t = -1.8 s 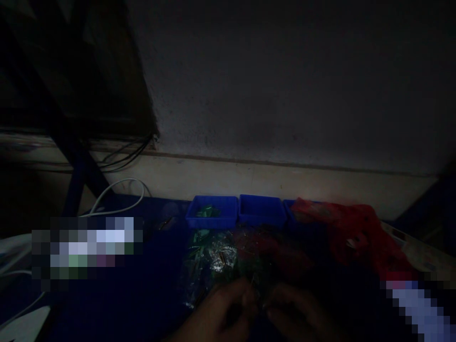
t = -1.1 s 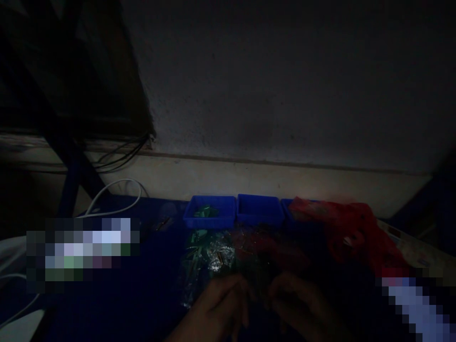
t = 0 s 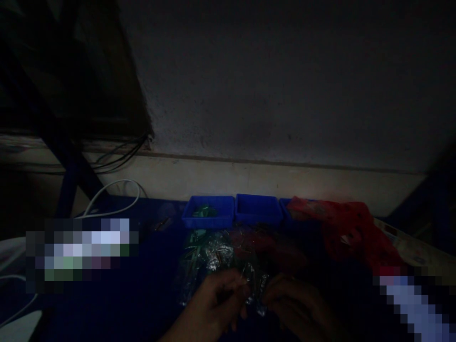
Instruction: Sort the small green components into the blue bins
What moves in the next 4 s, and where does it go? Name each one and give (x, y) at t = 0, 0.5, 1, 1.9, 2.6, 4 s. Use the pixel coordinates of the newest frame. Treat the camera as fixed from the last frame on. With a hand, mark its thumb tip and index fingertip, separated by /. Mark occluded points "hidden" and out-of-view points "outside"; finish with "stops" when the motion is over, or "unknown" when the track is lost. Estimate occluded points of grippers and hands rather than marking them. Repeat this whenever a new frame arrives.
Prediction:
small clear plastic bag: (256, 288) (256, 288) (260, 287) (255, 277) hidden hidden
left hand: (257, 282)/(249, 305) (255, 289)/(250, 313) (256, 289)/(251, 287) (256, 281)/(253, 299) (246, 326)/(266, 327) (254, 330)/(269, 340)
right hand: (272, 301)/(263, 306) (271, 301)/(266, 307) (270, 284)/(270, 296) (281, 294)/(267, 288) (281, 263)/(272, 250) (306, 254)/(293, 251)

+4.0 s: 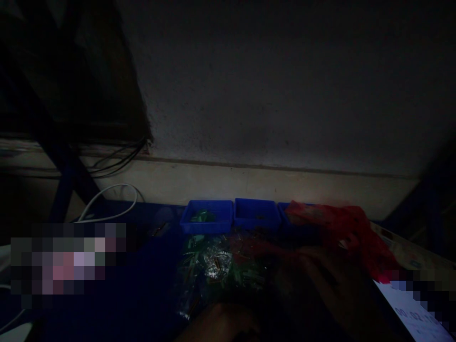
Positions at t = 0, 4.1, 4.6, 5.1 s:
pink translucent plastic bag: (278, 253) (258, 281) (255, 276) (266, 288)
left hand: (254, 339)/outside (254, 298)/(248, 279) (253, 313)/(245, 301) (251, 302)/(254, 284)

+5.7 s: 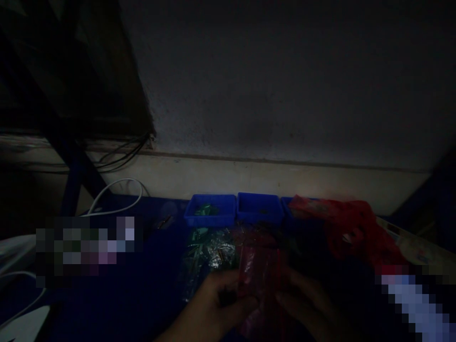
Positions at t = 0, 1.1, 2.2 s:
pink translucent plastic bag: (261, 288) (266, 268) (261, 269)
left hand: (262, 301)/(271, 301) (265, 336)/(279, 299) (252, 277)/(247, 293)

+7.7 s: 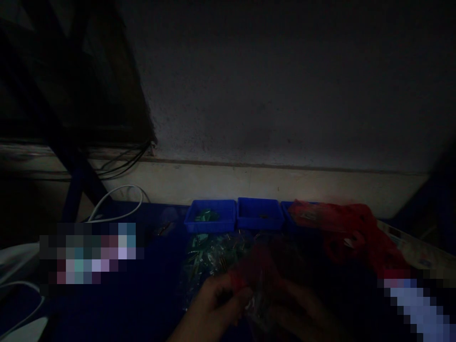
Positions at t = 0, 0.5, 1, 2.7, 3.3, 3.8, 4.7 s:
pink translucent plastic bag: (259, 283) (264, 283) (266, 280) (269, 289) (268, 281) (272, 274) (314, 215)
left hand: (257, 283)/(250, 308) (257, 294)/(248, 312) (253, 290)/(254, 298) (252, 295)/(257, 272) (250, 287)/(251, 301) (240, 304)/(250, 275) (257, 334)/outside

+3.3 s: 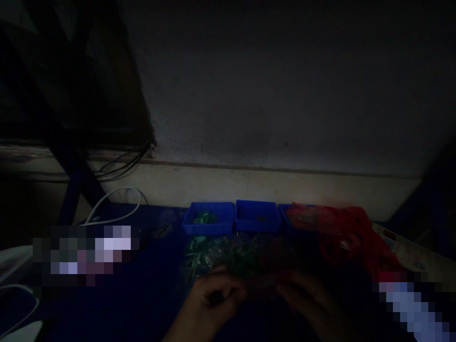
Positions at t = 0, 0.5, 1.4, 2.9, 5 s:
pink translucent plastic bag: (264, 283) (268, 276) (311, 218) (310, 212) (310, 212)
pink translucent plastic bag: (276, 255) (276, 255) (276, 255) (276, 255) (264, 288)
left hand: (247, 290)/(248, 304) (236, 307)/(247, 277) (253, 337)/outside (251, 337)/outside (256, 306)/(272, 315)
right hand: (282, 284)/(274, 276) (297, 272)/(281, 265) (318, 233)/(319, 213) (302, 239)/(289, 218) (279, 285)/(272, 267)

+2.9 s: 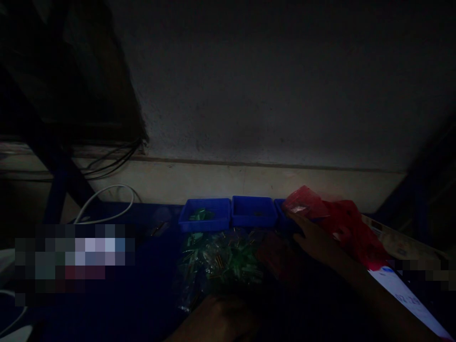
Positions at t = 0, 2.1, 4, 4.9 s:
pink translucent plastic bag: (278, 258) (263, 284) (256, 280) (259, 304)
left hand: (249, 327)/outside (254, 298)/(270, 305) (246, 279)/(238, 294) (245, 314)/(249, 314)
right hand: (297, 232)/(285, 213) (275, 277)/(268, 260) (273, 294)/(267, 300) (250, 329)/(241, 316)

